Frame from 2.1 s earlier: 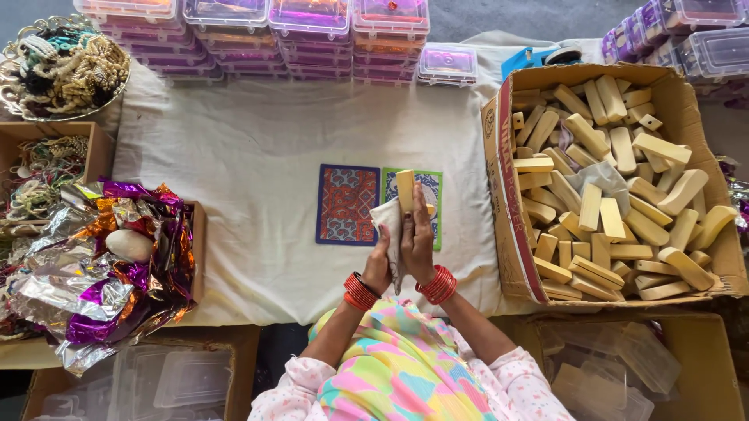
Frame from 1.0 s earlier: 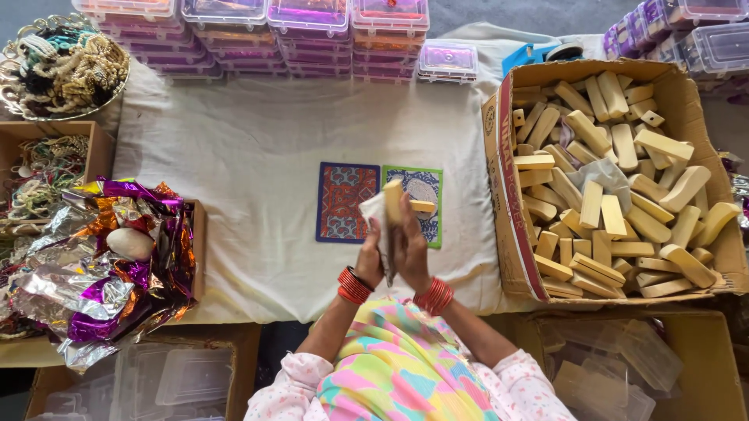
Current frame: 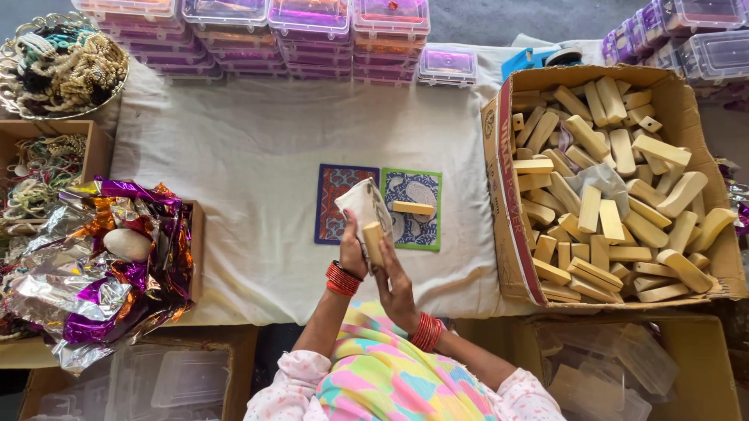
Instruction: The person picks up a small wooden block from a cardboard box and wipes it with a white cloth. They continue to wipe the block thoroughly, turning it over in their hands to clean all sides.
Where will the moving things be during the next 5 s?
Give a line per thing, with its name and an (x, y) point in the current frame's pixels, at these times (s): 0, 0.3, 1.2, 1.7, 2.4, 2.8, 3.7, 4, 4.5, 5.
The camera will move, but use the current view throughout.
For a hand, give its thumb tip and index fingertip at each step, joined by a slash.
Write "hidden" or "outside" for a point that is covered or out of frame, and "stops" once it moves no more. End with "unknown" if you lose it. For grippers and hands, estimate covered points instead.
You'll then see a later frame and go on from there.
white cloth: (363, 210) (382, 232) (385, 237) (364, 213) (366, 216) (367, 222) (369, 218) (374, 226) (391, 237) (377, 228)
small wooden block: (374, 243) (399, 203) (421, 194) (377, 240) (379, 234) (385, 227) (387, 224) (390, 215) (407, 196) (392, 212)
left hand: (346, 212)/(372, 204) (373, 228)/(398, 221) (363, 223)/(390, 214) (346, 216)/(373, 208) (352, 223)/(380, 217) (357, 220)/(381, 211) (359, 220)/(382, 209) (365, 225)/(390, 214) (385, 234)/(408, 223) (370, 227)/(395, 220)
right hand: (381, 263)/(387, 236) (400, 225)/(410, 198) (419, 206)/(430, 185) (382, 265)/(383, 240) (381, 256)/(387, 231) (391, 249)/(398, 222) (390, 246)/(386, 221) (398, 235)/(398, 207) (407, 223)/(410, 193) (396, 237)/(395, 212)

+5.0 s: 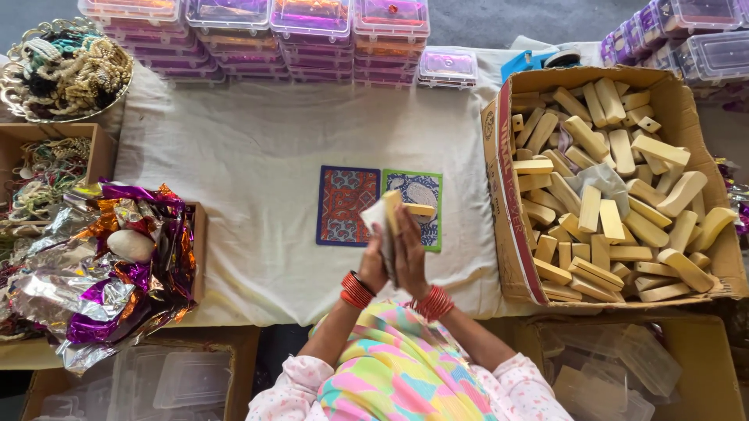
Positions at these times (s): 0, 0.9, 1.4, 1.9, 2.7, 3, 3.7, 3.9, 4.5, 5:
white cloth: (378, 227) (383, 230) (394, 239) (369, 215) (396, 235) (363, 210) (367, 212) (388, 229) (387, 229) (365, 214)
small wooden block: (393, 210) (398, 203) (409, 195) (384, 220) (411, 195) (380, 243) (386, 240) (404, 205) (401, 200) (377, 234)
left hand: (372, 226)/(396, 219) (374, 225)/(399, 218) (386, 233)/(410, 225) (360, 219)/(384, 210) (388, 231)/(412, 222) (343, 208)/(368, 197) (351, 211)/(378, 203) (383, 228)/(404, 220) (382, 228)/(407, 221) (351, 217)/(374, 209)
right hand: (397, 235)/(397, 210) (405, 216)/(412, 187) (412, 214)/(422, 184) (391, 245)/(392, 218) (411, 214)/(420, 185) (384, 264)/(389, 237) (391, 259)/(394, 235) (407, 223)/(415, 197) (406, 221)/(407, 197) (381, 262)/(377, 240)

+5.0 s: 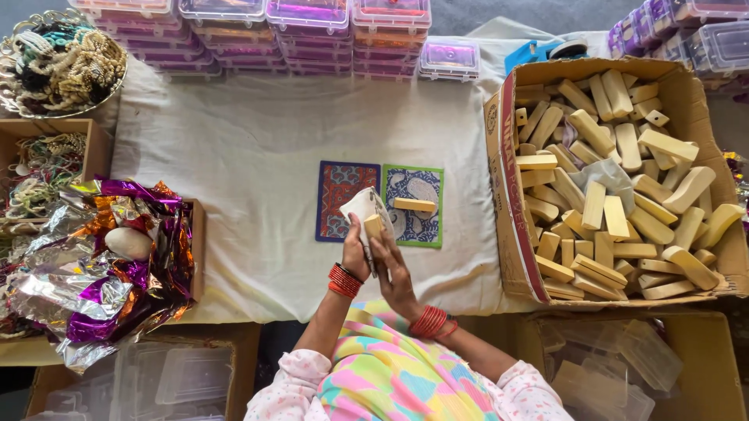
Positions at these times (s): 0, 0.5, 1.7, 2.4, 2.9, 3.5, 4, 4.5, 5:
white cloth: (364, 212) (371, 240) (366, 206) (366, 208) (366, 208) (371, 217) (388, 230) (386, 233) (364, 212)
small wooden block: (376, 234) (459, 221) (459, 230) stops
small wooden block: (414, 205) (414, 205) (378, 239) (381, 231) (380, 239) (387, 229) (404, 195) (395, 196) (375, 233)
left hand: (349, 215)/(373, 207) (349, 224)/(375, 220) (351, 208)/(379, 201) (351, 211)/(378, 205) (349, 210)/(377, 201) (359, 217)/(382, 206) (378, 225)/(403, 216) (377, 228)/(401, 219) (350, 217)/(378, 209)
right hand: (379, 262)/(375, 240) (455, 228)/(467, 210) (383, 264)/(390, 233) (386, 252)/(396, 223) (383, 259)/(396, 229) (392, 251)/(403, 222) (406, 215)/(419, 186) (398, 214)/(408, 183) (384, 252)/(392, 223)

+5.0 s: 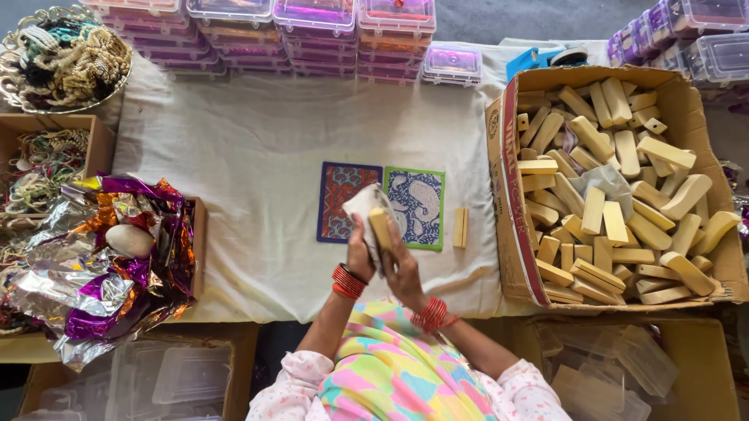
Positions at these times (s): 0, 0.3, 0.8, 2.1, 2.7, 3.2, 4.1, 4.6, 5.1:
white cloth: (365, 212) (389, 232) (391, 230) (391, 231) (394, 234) (367, 213) (390, 230) (394, 232) (371, 213)
small wooden block: (382, 229) (405, 196) (405, 193) (406, 189) (408, 189) (383, 219) (408, 197) (415, 190) (388, 215)
left hand: (351, 216)/(378, 208) (376, 227)/(401, 218) (383, 226)/(407, 215) (380, 227)/(403, 216) (385, 230)/(408, 219) (357, 216)/(383, 208) (381, 224)/(407, 217) (384, 227)/(408, 219) (363, 216)/(384, 209)
right hand: (385, 251)/(393, 221) (404, 218)/(415, 189) (408, 214)/(409, 187) (409, 216)/(414, 189) (410, 212)/(417, 187) (386, 247)/(389, 221) (411, 215)/(422, 188) (413, 213)/(422, 182) (394, 240)/(398, 212)

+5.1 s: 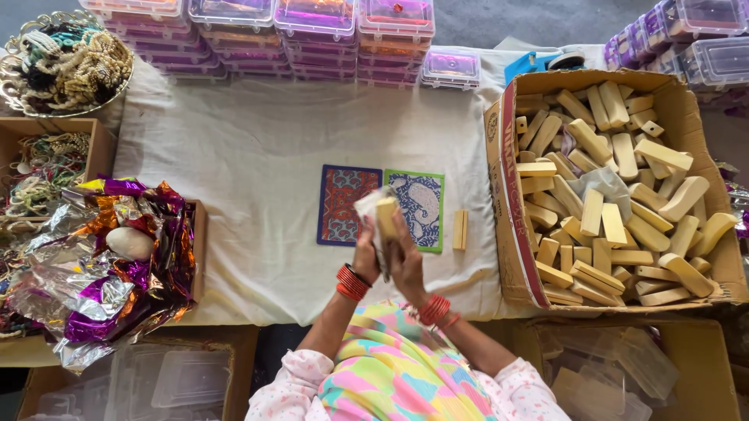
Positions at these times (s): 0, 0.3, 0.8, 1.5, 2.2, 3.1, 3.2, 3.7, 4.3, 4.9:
white cloth: (371, 215) (381, 231) (388, 236) (393, 237) (381, 230) (364, 211) (378, 229) (363, 214) (374, 225) (389, 235)
small wooden block: (387, 218) (399, 204) (404, 194) (414, 194) (399, 206) (376, 239) (396, 206) (375, 246) (388, 216) (401, 196)
left hand: (363, 219)/(384, 211) (370, 225)/(396, 218) (378, 229)/(401, 221) (381, 231)/(403, 224) (369, 223)/(394, 215) (346, 210)/(375, 204) (368, 222)/(392, 214) (345, 211)/(372, 205) (364, 222)/(388, 211) (385, 233)/(405, 221)
right hand: (394, 241)/(398, 214) (404, 224)/(413, 196) (408, 212)/(418, 185) (412, 210)/(425, 184) (406, 225)/(415, 197) (382, 256)/(389, 229) (401, 227)/(410, 199) (381, 266)/(385, 238) (401, 236)/(411, 209) (406, 214)/(411, 188)

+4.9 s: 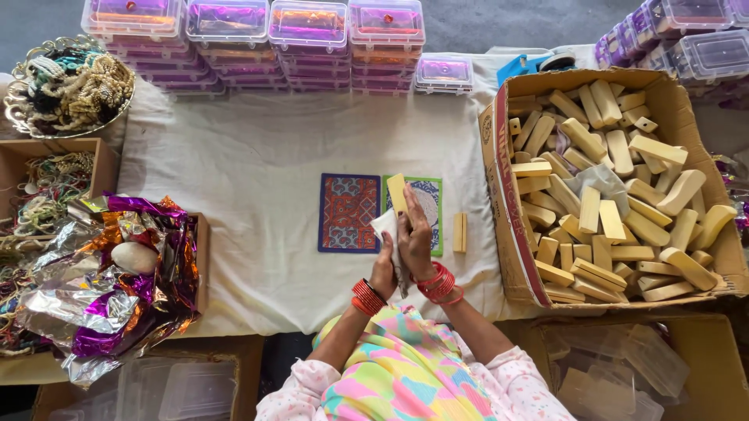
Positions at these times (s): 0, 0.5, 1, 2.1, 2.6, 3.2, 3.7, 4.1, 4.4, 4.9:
white cloth: (387, 235) (386, 234) (373, 215) (364, 214) (372, 222) (374, 226) (389, 235) (374, 217) (385, 230) (398, 242)
small wooden block: (398, 195) (402, 202) (391, 220) (376, 241) (389, 220) (391, 218) (404, 197) (392, 222) (404, 211) (415, 200)
left hand: (384, 233)/(404, 221) (379, 233)/(400, 224) (362, 219)/(387, 214) (349, 213)/(374, 205) (363, 217)/(384, 206) (362, 220)/(387, 211) (379, 225)/(405, 216) (367, 216)/(392, 210) (373, 222)/(399, 216) (388, 229)/(415, 225)
right hand: (403, 214)/(408, 188) (402, 226)/(407, 198) (382, 252)/(383, 229) (383, 260)/(388, 232) (394, 235)/(399, 208) (395, 235)/(400, 207) (406, 214)/(414, 189) (391, 240)/(400, 215) (405, 226)/(413, 198) (413, 210)/(424, 184)

